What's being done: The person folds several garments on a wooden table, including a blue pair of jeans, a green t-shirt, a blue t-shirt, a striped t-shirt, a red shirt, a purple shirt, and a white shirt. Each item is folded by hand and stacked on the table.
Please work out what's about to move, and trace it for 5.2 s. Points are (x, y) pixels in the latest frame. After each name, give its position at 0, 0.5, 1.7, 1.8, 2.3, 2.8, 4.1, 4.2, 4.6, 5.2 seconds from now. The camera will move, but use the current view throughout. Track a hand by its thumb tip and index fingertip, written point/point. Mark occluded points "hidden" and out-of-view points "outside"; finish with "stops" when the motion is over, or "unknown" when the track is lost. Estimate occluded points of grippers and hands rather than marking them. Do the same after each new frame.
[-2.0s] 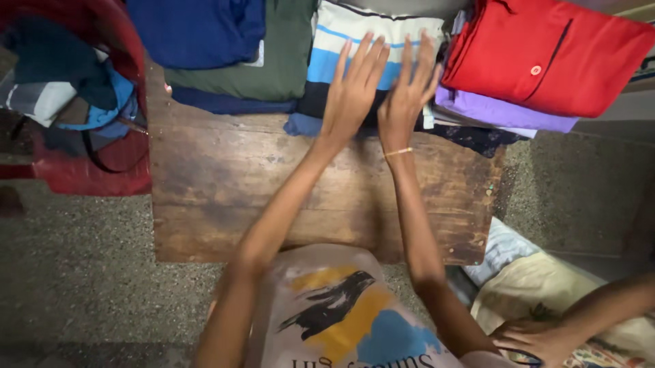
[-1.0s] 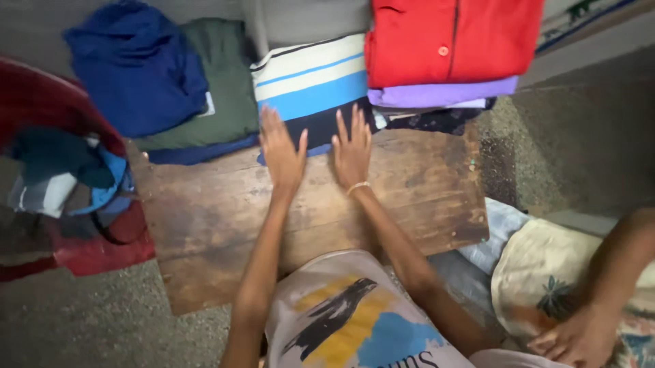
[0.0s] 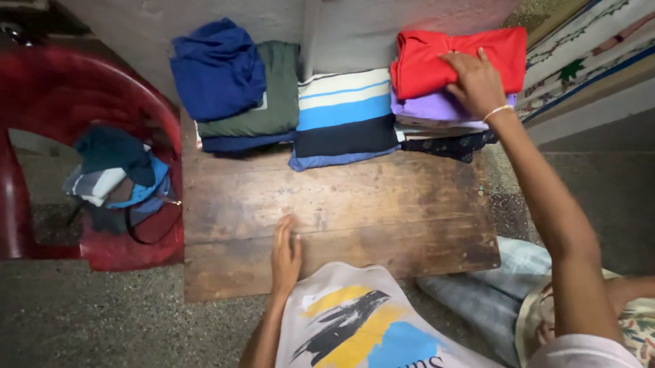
red buttoned shirt: (458, 61) (450, 50) (348, 101) (357, 101) (366, 107) (354, 88) stops
plain purple folded garment: (440, 106) (440, 106) (440, 106) (440, 106) (440, 106) (440, 106) (341, 221) (325, 225) (311, 226) (353, 147)
left hand: (299, 235)/(296, 218) (433, 87)/(448, 83) (314, 114)/(331, 98) (317, 112)/(334, 96) (321, 113)/(339, 98) (314, 187)/(325, 181) (310, 197)/(341, 192) (292, 206)/(321, 198) (257, 232)/(271, 224) (316, 145)/(306, 133)
right hand: (446, 89)/(443, 53) (452, 62)/(446, 37) (345, 122)/(319, 94) (345, 125)/(321, 97) (343, 138)/(323, 114) (355, 125)/(343, 90) (336, 263)/(335, 227) (350, 247)/(356, 221) (362, 228)/(363, 223) (392, 140)/(410, 125)

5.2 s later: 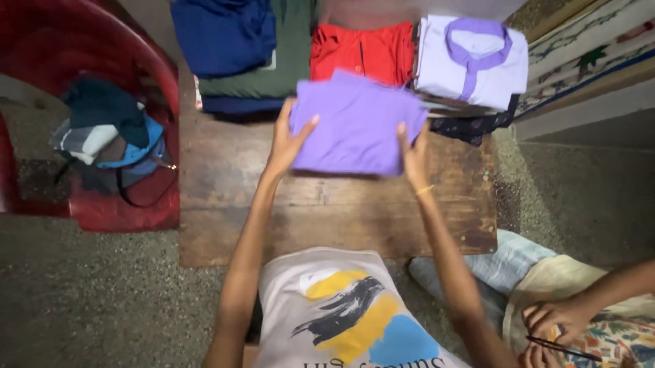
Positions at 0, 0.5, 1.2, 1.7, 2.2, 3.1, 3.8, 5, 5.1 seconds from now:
red buttoned shirt: (362, 51) (362, 51) (364, 64) (363, 65) (349, 183) (334, 190) (365, 156) (350, 70) (353, 67)
plain purple folded garment: (356, 127) (366, 86) (340, 179) (340, 181) (340, 181) (328, 157) (362, 114) (351, 115) (351, 115)
left hand: (316, 121)/(307, 105) (326, 81)/(311, 64) (305, 165)/(296, 156) (335, 70)/(329, 71) (318, 199)/(299, 180) (309, 193)/(304, 187) (333, 150)/(325, 133) (337, 56)/(325, 26) (335, 54)/(323, 23)
right hand: (399, 126)/(420, 112) (417, 72)/(437, 44) (385, 71)/(370, 72) (388, 67)/(380, 66) (380, 179)/(373, 171) (355, 188)/(362, 171) (387, 165)/(406, 140) (356, 60)/(362, 27) (358, 58)/(371, 25)

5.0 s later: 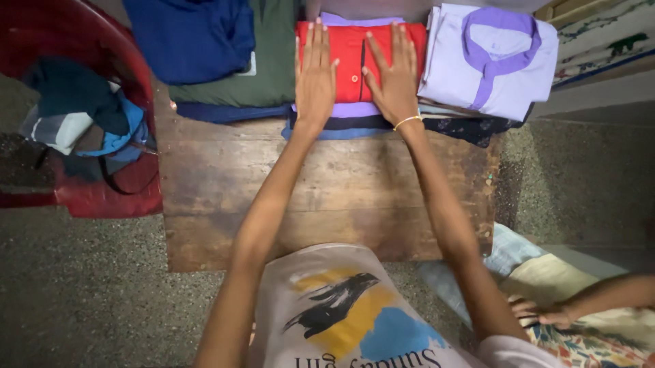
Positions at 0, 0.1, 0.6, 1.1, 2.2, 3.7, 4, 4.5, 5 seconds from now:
red buttoned shirt: (358, 63) (362, 59) (359, 86) stops
white shirt with purple collar: (489, 61) (489, 61) (489, 61) (504, 78) (383, 216) (326, 208) (338, 211) (327, 204) (329, 205)
left hand: (340, 62)/(327, 26) (339, 59)/(325, 23) (344, 148)/(335, 117) (315, 212)/(321, 199) (359, 192)/(353, 179) (288, 219)/(274, 224) (234, 225)/(230, 222) (312, 214)/(296, 221) (280, 214)/(275, 206)
right hand: (362, 68)/(370, 30) (365, 65)/(382, 26) (408, 106)/(406, 93) (492, 117)/(479, 124) (385, 247)/(377, 235) (386, 227)/(403, 213) (413, 228)/(430, 211) (416, 218)/(446, 199) (416, 220)/(443, 199)

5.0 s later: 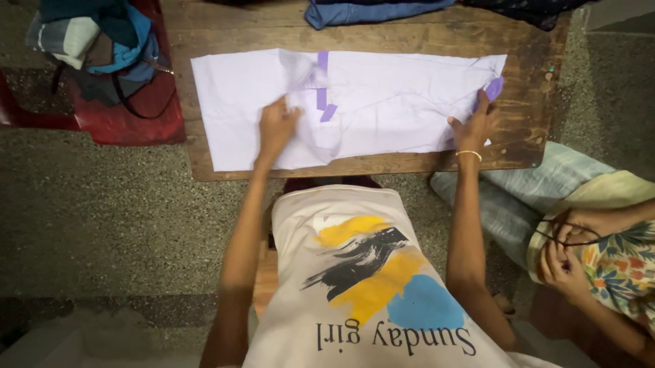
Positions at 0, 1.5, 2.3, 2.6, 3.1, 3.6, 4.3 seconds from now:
white shirt with purple collar: (348, 107) (367, 118) (364, 108) (359, 98) stops
left hand: (294, 110)/(287, 102) (226, 107)/(230, 86) (202, 108)/(183, 109) (185, 98)/(168, 97) (174, 74)/(157, 59) (168, 66)/(156, 48) (204, 156)/(200, 164)
right hand: (449, 121)/(484, 91) (531, 92)/(551, 92) (525, 41)/(561, 40) (521, 44)/(553, 34) (483, 53)/(502, 57) (494, 45)/(485, 48) (517, 124)/(543, 129)

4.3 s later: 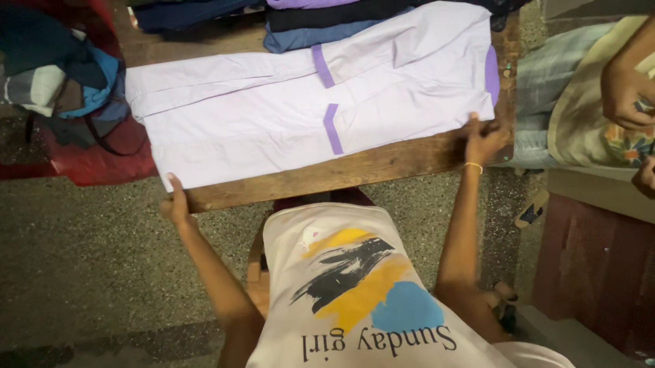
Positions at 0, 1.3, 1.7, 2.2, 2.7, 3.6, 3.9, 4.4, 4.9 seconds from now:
white shirt with purple collar: (315, 104) (331, 143) (330, 143) (327, 151) (324, 147) (326, 143) (340, 147) (332, 144) (339, 143)
left hand: (169, 172)/(167, 181) (175, 117)/(176, 118) (157, 106)/(158, 114) (139, 112)/(143, 111) (123, 79)/(121, 88) (309, 133)/(322, 133) (439, 100)/(460, 124) (440, 85)/(454, 108) (422, 70)/(436, 79)
right hand: (473, 108)/(500, 111) (449, 98)/(494, 92) (369, 112)/(396, 85) (566, 116)/(618, 108) (645, 94)/outside (516, 205)/(512, 198) (500, 239)/(497, 232) (549, 98)/(547, 114) (551, 85)/(543, 88)

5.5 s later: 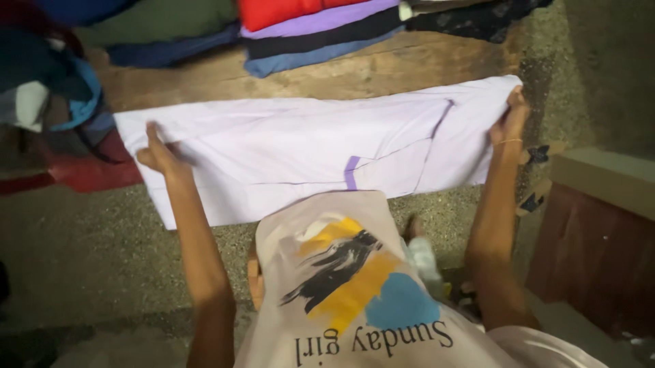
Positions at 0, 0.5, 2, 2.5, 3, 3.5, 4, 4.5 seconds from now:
white shirt with purple collar: (317, 148) (312, 153) (313, 141) (285, 153) (282, 163) (325, 157) (321, 146) (321, 135)
left hand: (148, 120)/(155, 140) (110, 130)/(111, 132) (127, 188)/(149, 192) (230, 184)/(213, 177) (230, 200)/(210, 192) (260, 186)/(244, 177) (170, 168)/(174, 168) (92, 102)/(96, 109)
right hand: (515, 83)/(510, 87) (500, 87)/(506, 90) (469, 46)/(474, 35) (125, 186)/(126, 185) (143, 130)/(143, 120) (192, 148)/(181, 147) (453, 189)/(451, 183) (487, 80)/(516, 75)

